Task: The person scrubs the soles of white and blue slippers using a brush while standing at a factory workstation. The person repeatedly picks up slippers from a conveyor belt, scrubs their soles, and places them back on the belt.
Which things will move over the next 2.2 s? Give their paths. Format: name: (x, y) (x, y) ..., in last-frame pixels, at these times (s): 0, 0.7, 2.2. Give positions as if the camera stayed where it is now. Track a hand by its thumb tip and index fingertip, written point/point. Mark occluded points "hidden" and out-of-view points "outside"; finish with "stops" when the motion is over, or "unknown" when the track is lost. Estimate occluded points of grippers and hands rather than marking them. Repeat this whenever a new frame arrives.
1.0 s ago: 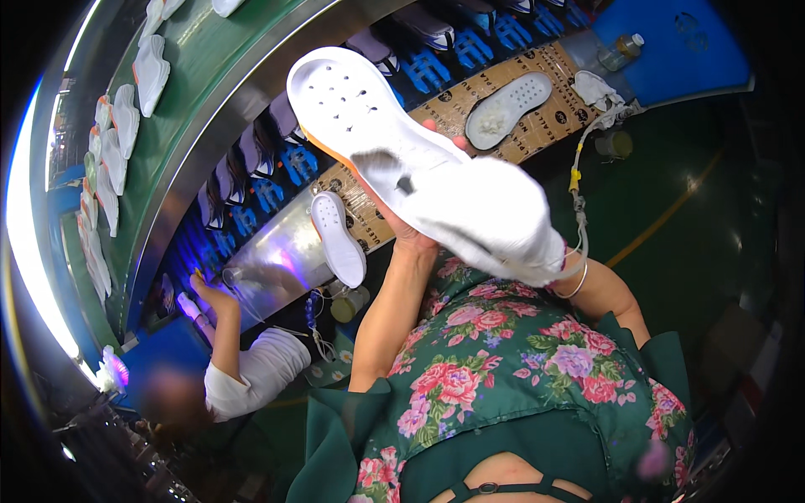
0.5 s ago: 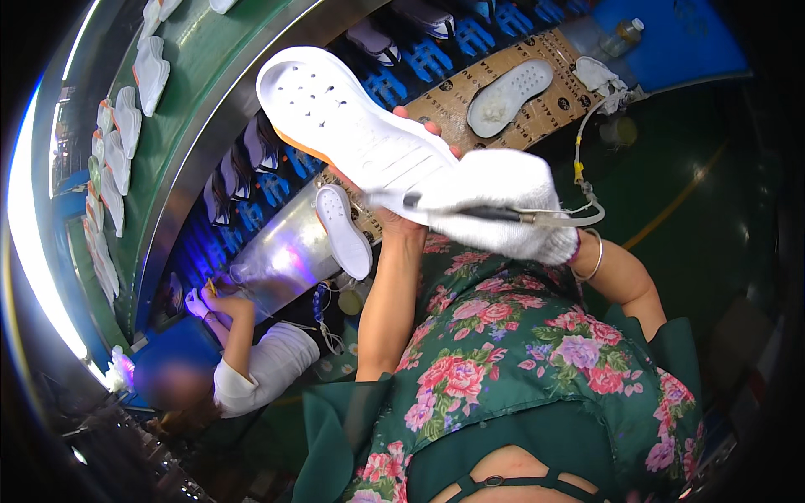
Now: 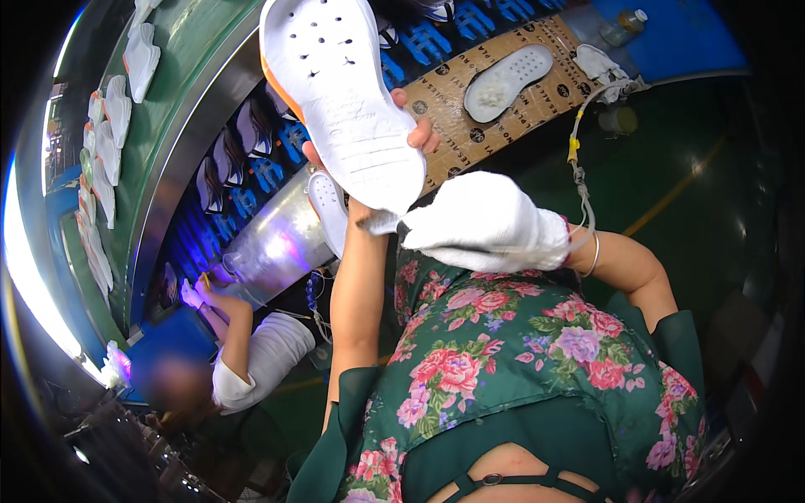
white shoe sole with orange edge: (343, 94) (400, 97) outside
brush with attached hose: (402, 226) (400, 219) (512, 117)
left hand: (293, 155)/(391, 98) (293, 114)/(397, 78) (204, 31)/outside
right hand: (433, 241)/(410, 229) (436, 248)/(409, 241) (535, 130)/(531, 111)

